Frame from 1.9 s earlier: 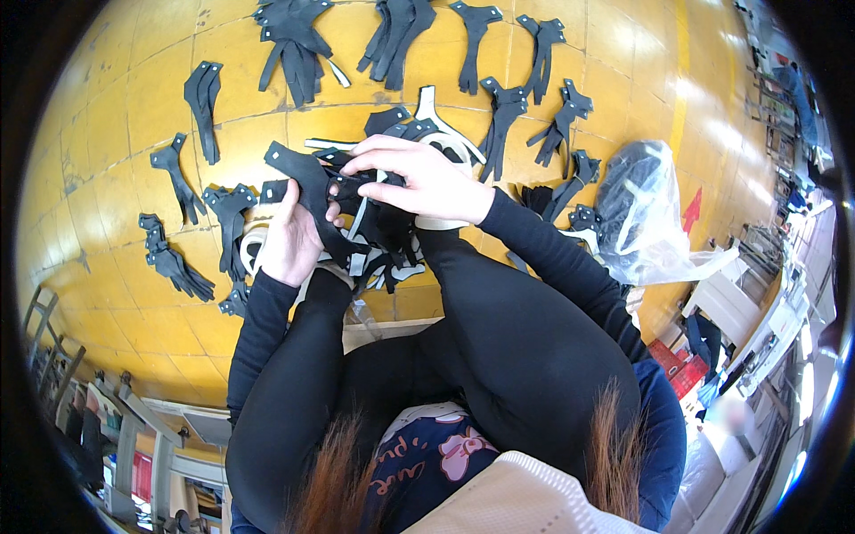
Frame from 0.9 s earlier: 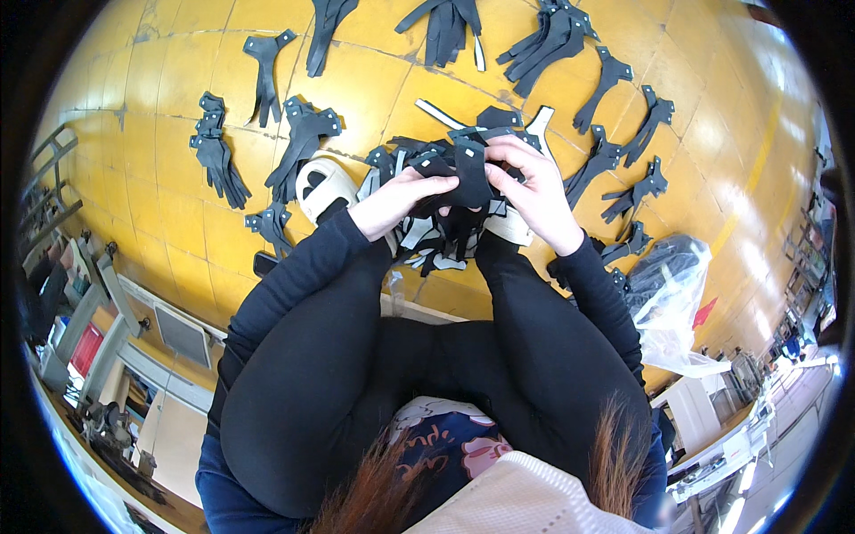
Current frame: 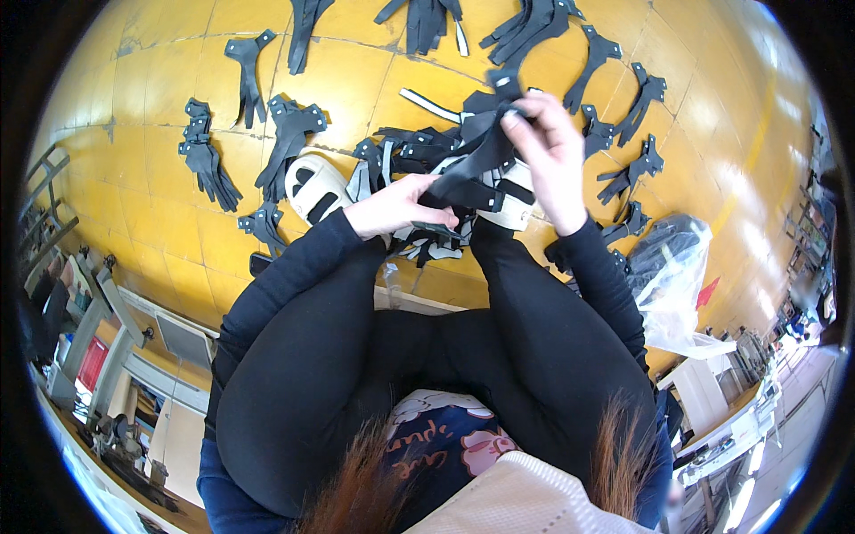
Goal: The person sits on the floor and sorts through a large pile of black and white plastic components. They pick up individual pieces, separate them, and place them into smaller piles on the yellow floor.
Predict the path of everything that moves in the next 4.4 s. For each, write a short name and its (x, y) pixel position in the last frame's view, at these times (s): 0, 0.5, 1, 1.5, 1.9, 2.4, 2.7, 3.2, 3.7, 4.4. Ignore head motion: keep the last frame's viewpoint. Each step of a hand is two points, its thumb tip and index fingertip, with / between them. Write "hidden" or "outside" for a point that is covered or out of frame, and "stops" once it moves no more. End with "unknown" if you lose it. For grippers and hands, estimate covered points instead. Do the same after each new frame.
bunch of black Y-shaped pieces: (461, 191) (400, 174) (450, 164) (533, 237) (538, 237) (527, 229) (500, 192) (494, 166) (488, 155) (479, 131)
black Y-shaped pieces with labels: (497, 117) (613, 120) (604, 204) (611, 238) (587, 225) (599, 223) (618, 231) (671, 216) (584, 164) (685, 179)
left hand: (456, 224)/(462, 209) (401, 162)/(405, 189) (468, 137)/(450, 176) (560, 216)/(546, 235) (560, 218)/(552, 242) (558, 202)/(558, 217) (523, 164)/(530, 179) (494, 137)/(521, 163) (507, 148)/(533, 173) (454, 120)/(486, 151)
right hand: (508, 122)/(514, 113) (610, 128)/(638, 112) (596, 218)/(598, 205) (566, 275)/(607, 233) (570, 252)/(576, 243) (584, 244)/(590, 238) (634, 245)/(637, 242) (679, 233)/(695, 245) (606, 171)/(603, 167) (710, 190)/(743, 191)

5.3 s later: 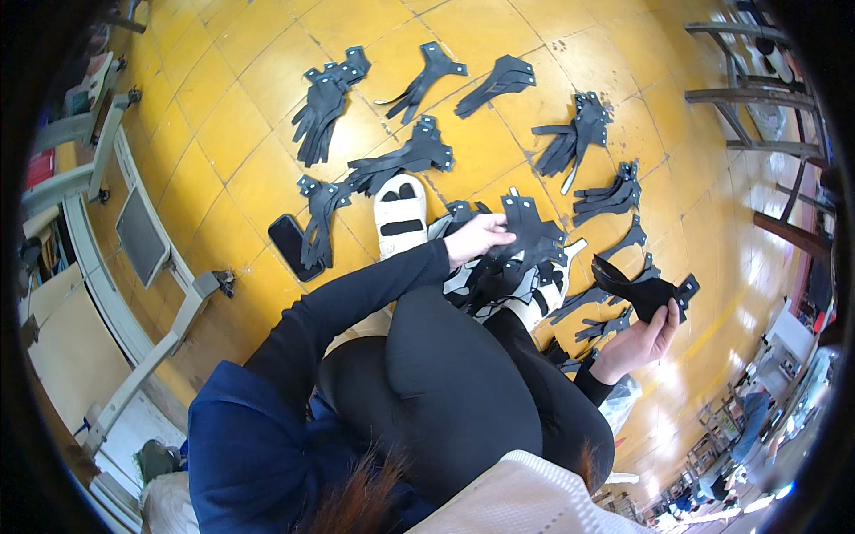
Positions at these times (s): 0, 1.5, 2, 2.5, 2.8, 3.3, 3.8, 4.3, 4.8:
bunch of black Y-shaped pieces: (526, 234) (517, 218) (534, 281) (520, 305) (507, 309) (515, 265) (501, 204) (485, 176) (438, 148)
black Y-shaped pieces with labels: (651, 295) (611, 271) (559, 249) (536, 260) (578, 248) hidden hidden hidden hidden
left hand: (514, 237)/(521, 231) (503, 225)/(503, 209) (530, 284)/(546, 270) (520, 303)/(523, 300) (505, 295)/(520, 290) (509, 295)/(534, 254) (519, 253)/(522, 230) (500, 195)/(484, 221) (458, 170)/(443, 184)
right hand: (666, 310)/(671, 299) (631, 281)/(636, 266) (542, 265)/(540, 248) (522, 280)/(526, 264) (584, 261)/(596, 251) (530, 277)/(541, 237) (499, 281)/(521, 231) (541, 261)/(542, 248) (569, 280)/(576, 282)

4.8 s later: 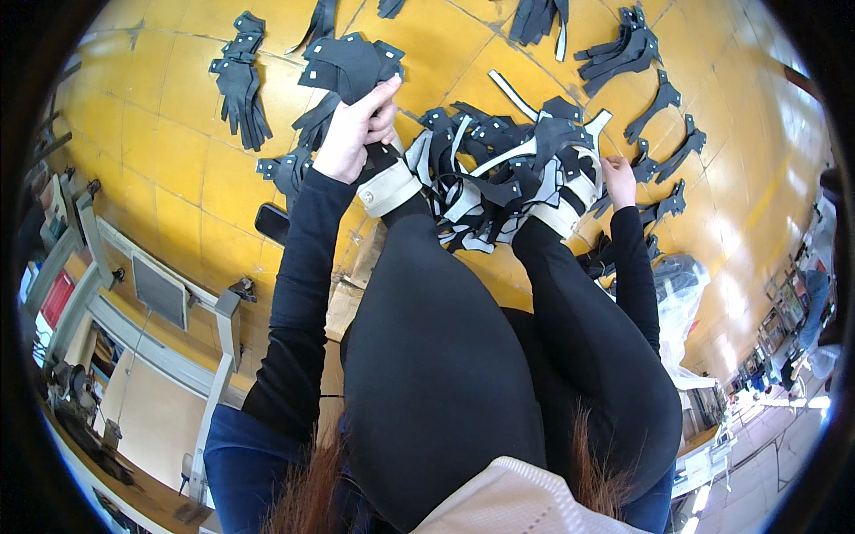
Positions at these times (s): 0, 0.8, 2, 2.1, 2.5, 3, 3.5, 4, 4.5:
bunch of black Y-shaped pieces: (355, 69) (402, 74) (385, 60) (382, 58) (379, 62) (491, 59) (420, 62) (442, 54) (435, 61)
left hand: (395, 81)/(382, 108) (437, 95)/(431, 117) (390, 81)/(394, 77) (390, 79)/(394, 74) (388, 81)/(395, 79) (488, 86)/(489, 93) (421, 87)/(424, 89) (443, 81)/(447, 85) (438, 87)/(443, 88)
right hand: (602, 159)/(611, 159) (604, 165)/(607, 166) (463, 148)/(457, 130) (465, 152)/(462, 141) (484, 138)/(475, 131) (553, 102)/(540, 83) (520, 211)/(513, 200) (525, 198)/(521, 195) (536, 160)/(531, 145)

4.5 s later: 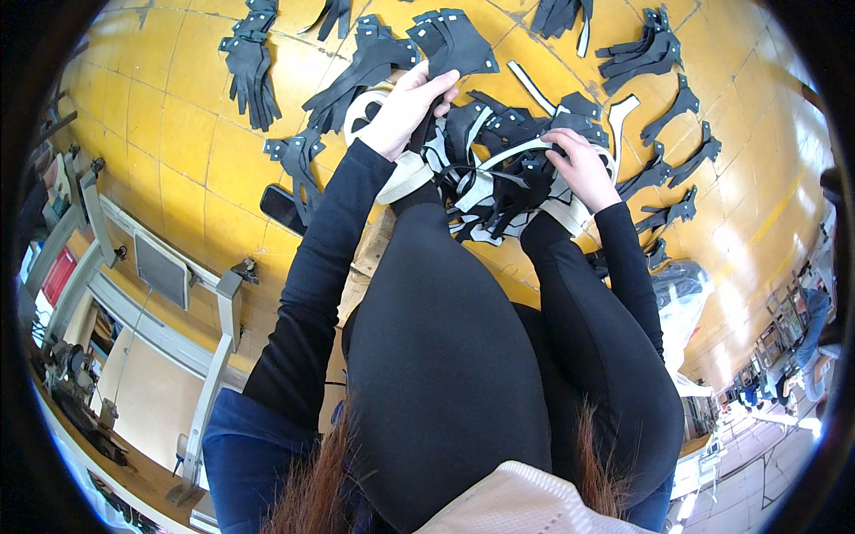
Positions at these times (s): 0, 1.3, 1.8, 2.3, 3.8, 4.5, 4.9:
bunch of black Y-shaped pieces: (454, 48) (459, 46) (449, 46) (455, 47) (466, 58) stops
left hand: (456, 75)/(461, 76) (460, 74)/(465, 75) (454, 73)/(459, 74) (459, 76)/(462, 78) (467, 85)/(469, 86) (465, 83)/(467, 85) (472, 84)/(474, 88)
right hand: (551, 155)/(547, 140) (540, 149)/(533, 142) (613, 128)/(619, 122) (612, 141)/(614, 132) (524, 187)/(543, 161) (561, 147)/(566, 127) (555, 121)/(556, 95)

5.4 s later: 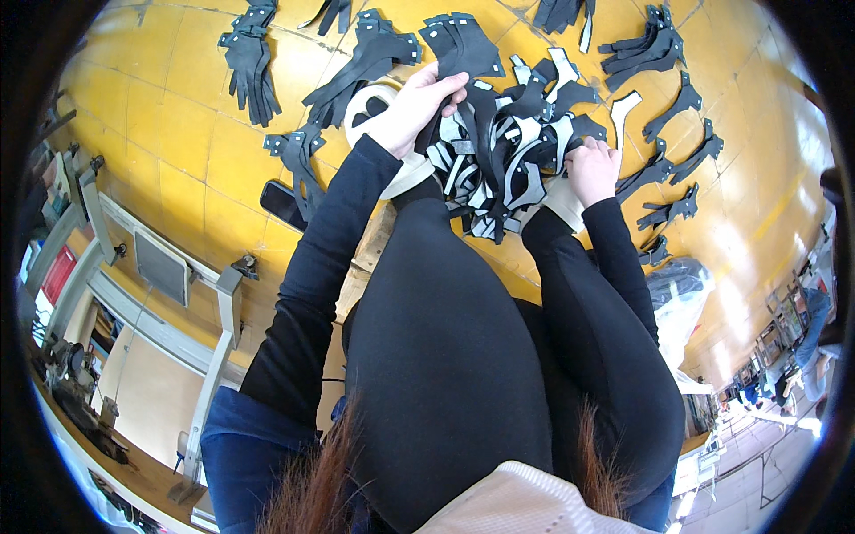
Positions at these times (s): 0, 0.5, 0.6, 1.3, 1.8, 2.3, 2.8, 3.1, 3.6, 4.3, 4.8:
bunch of black Y-shaped pieces: (464, 51) (465, 53) (463, 52) (447, 47) (554, 73) (415, 32) (418, 27) (443, 17) (496, 43) (529, 43) (509, 72)
black Y-shaped piece: (583, 131) (578, 129) (579, 129) (585, 149) (561, 101) hidden hidden hidden hidden hidden hidden
black Y-shaped piece: (481, 109) (481, 109) (481, 109) (481, 109) (481, 109) (481, 109) (477, 104) (489, 84) hidden hidden hidden
black Y-shaped piece: hidden hidden hidden (588, 129) (588, 129) (588, 129) (588, 129) (587, 129) (585, 129) (621, 199) hidden
left hand: (464, 78)/(465, 80) (466, 80)/(466, 82) (465, 80)/(466, 82) (453, 73)/(455, 78) (536, 93)/(556, 112) (428, 56)/(424, 59) (435, 50)/(431, 50) (454, 41)/(457, 42) (503, 71)/(499, 73) (528, 84)/(532, 80) (501, 92)/(500, 91)
right hand: (572, 160)/(574, 158) (554, 163)/(565, 158) (554, 165)/(567, 159) (603, 177)/(611, 174) (603, 128)/(612, 125) (509, 159)/(499, 135) (489, 137)/(479, 115) (532, 110)/(507, 100) (580, 159)/(591, 148) (643, 200)/(640, 188) (609, 115)/(608, 100)

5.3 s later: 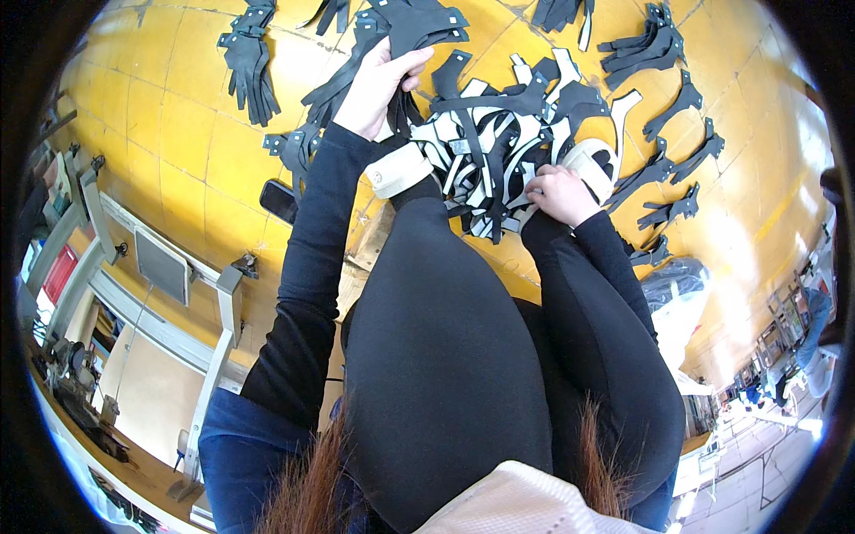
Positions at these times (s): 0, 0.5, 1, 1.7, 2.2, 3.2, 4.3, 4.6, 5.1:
bunch of black Y-shaped pieces: (417, 24) (431, 33) (436, 34) (438, 33) (293, 25) (212, 118) stops
black Y-shaped piece: hidden (528, 180) (556, 126) (559, 114) (546, 94) (546, 94) hidden hidden hidden
left hand: (429, 54)/(421, 55) (442, 62)/(434, 64) (448, 59)/(440, 64) (447, 60)/(442, 65) (298, 60)/(304, 42) (397, 113)/(388, 100) (536, 195)/(545, 165) (529, 201)/(540, 163) (520, 148)/(524, 142)
right hand: (537, 193)/(533, 189) (545, 187)/(526, 179) (572, 129)/(572, 116) (576, 125)/(575, 106) (594, 125)/(604, 103) (510, 172)/(501, 162) (535, 148)/(530, 136) (540, 149)/(530, 140) (522, 171)/(519, 162)

